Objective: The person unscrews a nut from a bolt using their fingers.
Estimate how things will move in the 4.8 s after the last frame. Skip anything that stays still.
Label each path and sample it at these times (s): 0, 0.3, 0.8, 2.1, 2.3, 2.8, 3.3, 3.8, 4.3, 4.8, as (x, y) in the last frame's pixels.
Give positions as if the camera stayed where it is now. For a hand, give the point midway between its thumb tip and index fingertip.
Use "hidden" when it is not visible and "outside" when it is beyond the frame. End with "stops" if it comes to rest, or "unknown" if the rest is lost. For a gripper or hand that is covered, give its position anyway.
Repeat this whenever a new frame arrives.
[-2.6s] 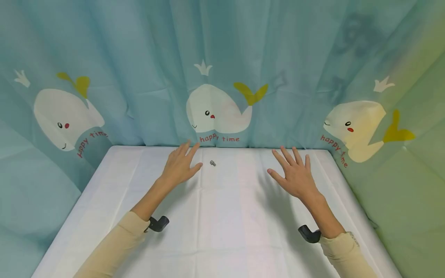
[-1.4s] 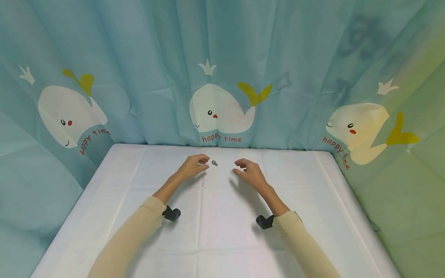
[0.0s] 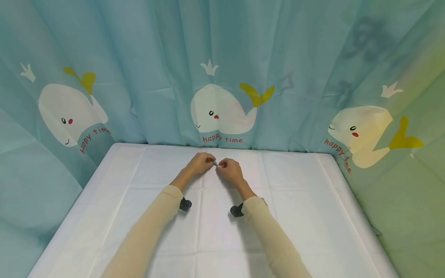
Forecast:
silver metal bolt: (215, 163) (214, 164) (215, 165) (228, 168) (231, 168) (238, 168) (244, 168) stops
silver hex nut: (215, 163) (215, 164) (215, 165) (229, 168) (232, 168) (239, 168) (245, 168) stops
left hand: (213, 162) (213, 163) (213, 164) (228, 169) (231, 169) (238, 169) (244, 170) stops
right hand: (218, 167) (217, 167) (217, 167) (230, 169) (234, 169) (242, 169) (246, 168) stops

